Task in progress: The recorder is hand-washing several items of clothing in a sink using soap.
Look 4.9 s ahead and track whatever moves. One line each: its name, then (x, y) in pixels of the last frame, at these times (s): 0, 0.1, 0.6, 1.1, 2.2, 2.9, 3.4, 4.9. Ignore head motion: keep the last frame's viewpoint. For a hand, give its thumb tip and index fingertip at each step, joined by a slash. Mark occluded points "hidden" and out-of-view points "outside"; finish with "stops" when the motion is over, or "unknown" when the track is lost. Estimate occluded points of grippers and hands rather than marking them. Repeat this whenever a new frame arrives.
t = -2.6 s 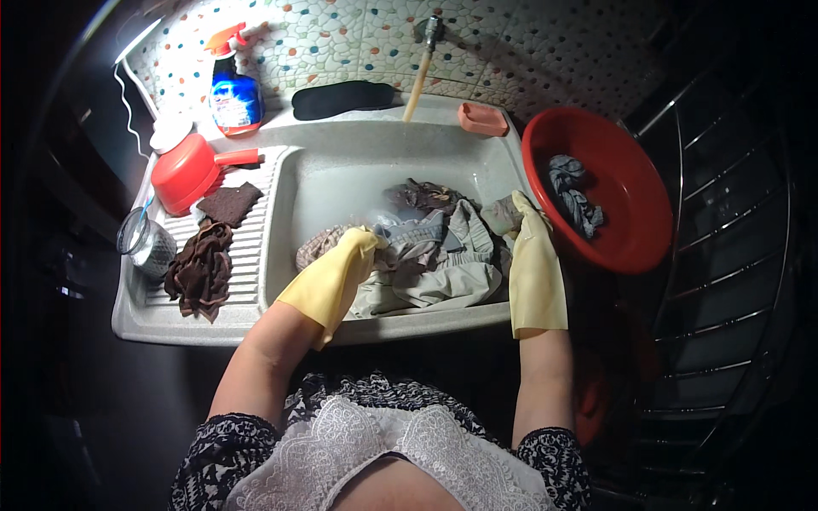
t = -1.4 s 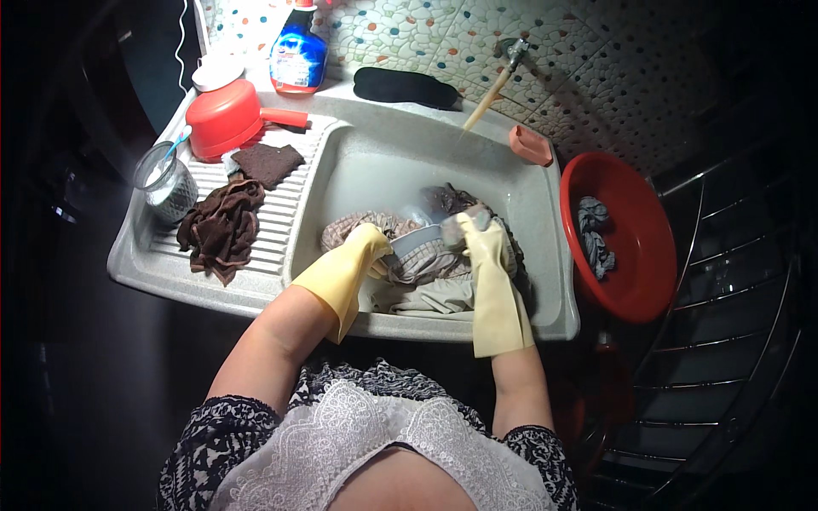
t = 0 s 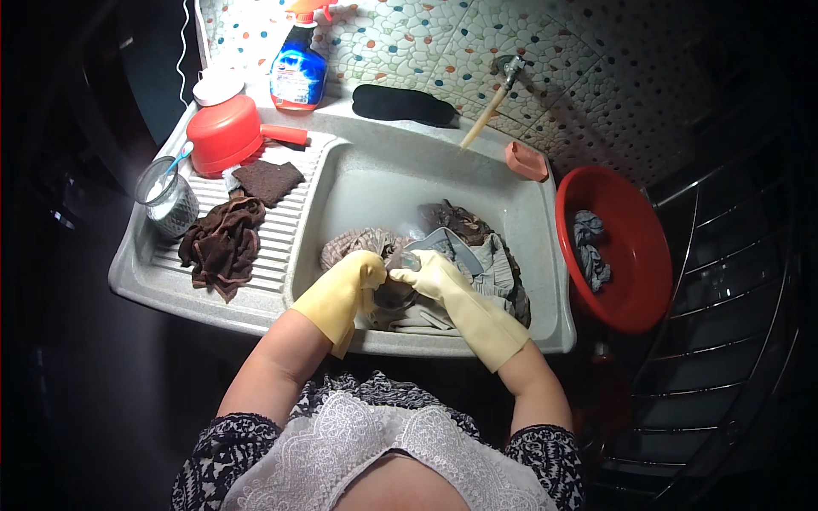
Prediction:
brown striped garment with grey-blue waistband: (403, 266) (403, 261) (419, 251) (436, 250) (397, 262) (406, 259) (421, 264) (414, 264)
grey bar of soap: (413, 261) (433, 247) (463, 243) (486, 231) (429, 243) (451, 231) (470, 248) (477, 236)
left hand: (377, 282)/(370, 288) (375, 288)/(367, 294) (388, 232)/(384, 241) (417, 252)/(401, 258) (388, 277)/(379, 277) (368, 278)/(368, 281) (415, 250)/(411, 255) (387, 248)/(376, 251)
right hand: (401, 269)/(416, 254) (419, 252)/(437, 243) (441, 235)/(449, 237) (470, 216)/(482, 223) (432, 245)/(441, 246) (447, 226)/(468, 229) (465, 237)/(482, 244) (463, 230)/(476, 240)

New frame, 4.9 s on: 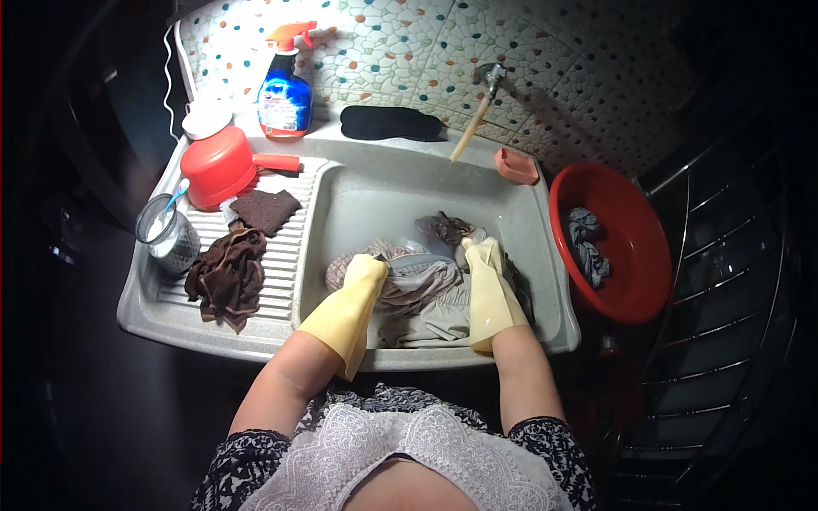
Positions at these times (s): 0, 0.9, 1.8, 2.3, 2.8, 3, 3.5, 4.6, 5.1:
brown striped garment with grey-blue waistband: (412, 278) (398, 278) (403, 275) (402, 274) (407, 274) (407, 276) (394, 255) (391, 271) (399, 278)
grey bar of soap: (470, 245) (442, 242) (435, 240) (474, 278) (474, 278) hidden hidden hidden hidden
left hand: (383, 265)/(373, 270) (369, 260)/(363, 271) (350, 266)/(347, 270) (370, 257)/(364, 263) (396, 258)/(391, 258) (392, 263)/(394, 257) (365, 224)/(367, 212) (359, 227)/(364, 221) (392, 227)/(407, 231)
right hand: (456, 240)/(470, 248) (436, 246)/(450, 249) (423, 237)/(437, 243) (480, 257)/(486, 259) (474, 276)/(484, 272) (448, 253)/(459, 254) (431, 219)/(433, 222) (375, 212)/(382, 218) (398, 222)/(398, 229)

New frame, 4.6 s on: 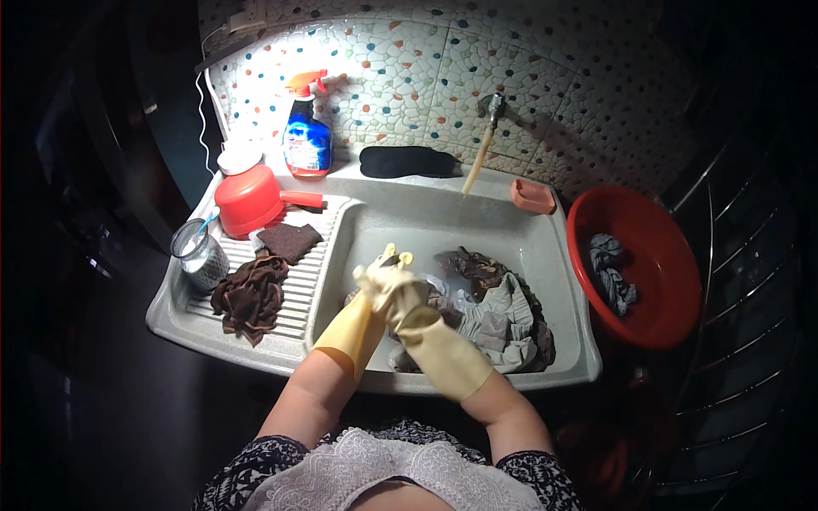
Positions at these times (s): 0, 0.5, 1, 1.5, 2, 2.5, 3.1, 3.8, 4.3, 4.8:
brown striped garment with grey-blue waistband: (428, 304) (435, 312) (424, 301) (444, 307) (446, 301) (458, 307) (442, 308) (430, 301) (441, 322) (434, 304)
left hand: (399, 261)/(405, 256) (431, 262)/(445, 267) (420, 275)/(415, 281) (447, 252)/(462, 265) (447, 265)/(453, 260) (413, 259)/(423, 260) (444, 265)/(449, 280) (429, 254)/(426, 262) (420, 262)/(431, 270) (398, 256)/(414, 266)
right hand: (415, 247)/(422, 254) (437, 258)/(438, 265) (436, 254)/(435, 269) (452, 252)/(453, 268) (483, 252)/(462, 256) (408, 265)/(413, 275) (455, 239)/(451, 264) (462, 249)/(441, 260) (435, 238)/(435, 263) (405, 247)/(409, 268)

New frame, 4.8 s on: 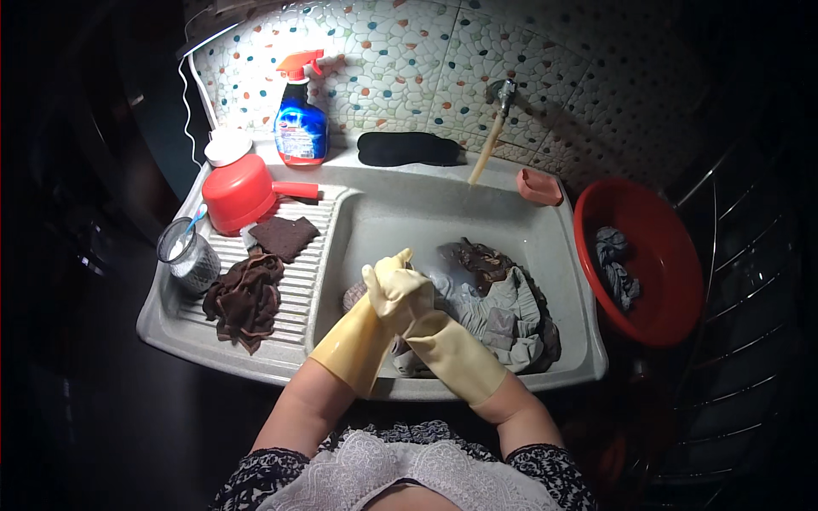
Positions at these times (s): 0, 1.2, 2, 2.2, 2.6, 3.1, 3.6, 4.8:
brown striped garment with grey-blue waistband: (435, 301) (452, 288) (416, 329) (435, 309) (435, 300) (460, 293) (454, 300) (435, 303)
left hand: (395, 250)/(412, 259) (440, 269)/(439, 270) (430, 258)/(440, 266) (436, 256)/(443, 268) (432, 244)/(436, 261) (444, 281)/(443, 282) (388, 253)/(398, 258) (417, 241)/(428, 257)
right hand: (404, 243)/(408, 264) (504, 224)/(491, 227) (432, 241)/(439, 258) (448, 237)/(447, 257) (440, 280)/(447, 281) (497, 251)/(496, 239) (418, 265)/(427, 273) (442, 246)/(431, 247)

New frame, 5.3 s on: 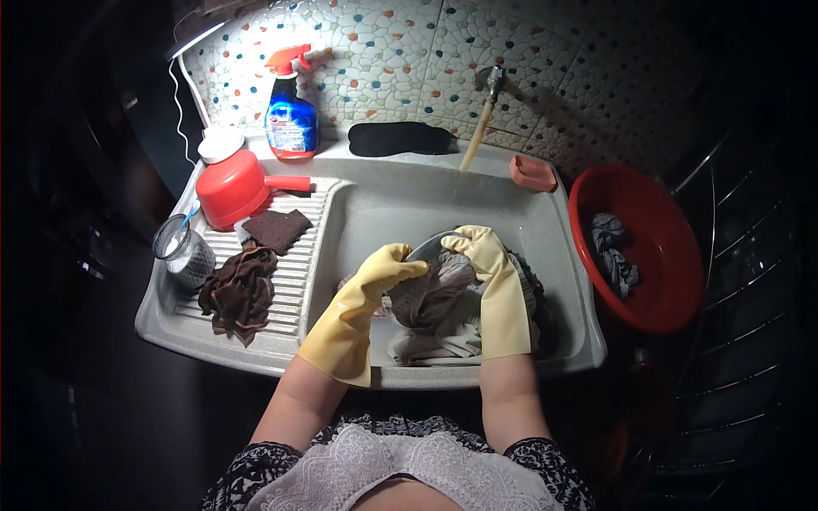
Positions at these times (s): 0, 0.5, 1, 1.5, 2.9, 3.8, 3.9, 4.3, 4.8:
brown striped garment with grey-blue waistband: (431, 281) (403, 266) (402, 311) (402, 279) (403, 280) (397, 270) (402, 271) (398, 293) (402, 298)
left hand: (423, 266)/(423, 265) (400, 238)/(406, 244) (403, 245)/(413, 248) (384, 226)/(404, 244) (382, 215)/(390, 229) (366, 218)/(354, 214) (377, 225)/(367, 218) (387, 260)/(387, 235) (384, 257)/(377, 232)
right hand: (443, 242)/(441, 245) (442, 221)/(436, 216) (415, 229)/(413, 240) (422, 224)/(409, 228) (426, 253)/(447, 267) (452, 223)/(466, 227) (446, 226)/(458, 227) (396, 260)/(401, 236) (408, 246)/(406, 229)

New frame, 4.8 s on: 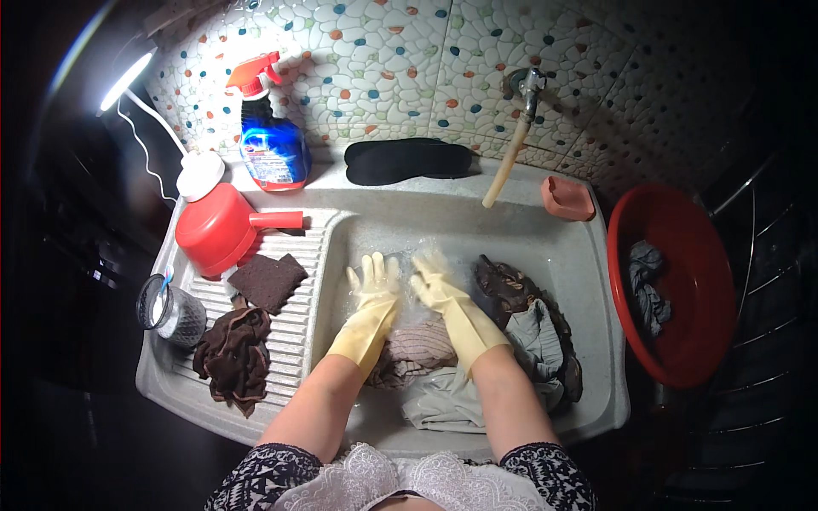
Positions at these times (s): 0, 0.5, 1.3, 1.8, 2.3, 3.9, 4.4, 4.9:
brown striped garment with grey-blue waistband: (413, 335) (403, 324) (410, 327) (419, 322) (411, 292) (493, 226) (449, 259) (433, 307)
left hand: (392, 290)/(384, 261) (373, 285)/(368, 283) (388, 290)/(383, 267) (392, 289)/(383, 293) (355, 241)/(346, 243) (378, 291)/(386, 306) (431, 256)/(426, 270) (424, 221)/(429, 223)
right hand: (419, 276)/(416, 255) (409, 271)/(422, 263) (421, 267)/(431, 246) (447, 284)/(461, 277) (478, 239)/(478, 229) (501, 145)/(504, 153) (495, 266)/(478, 256) (488, 327)/(491, 341)

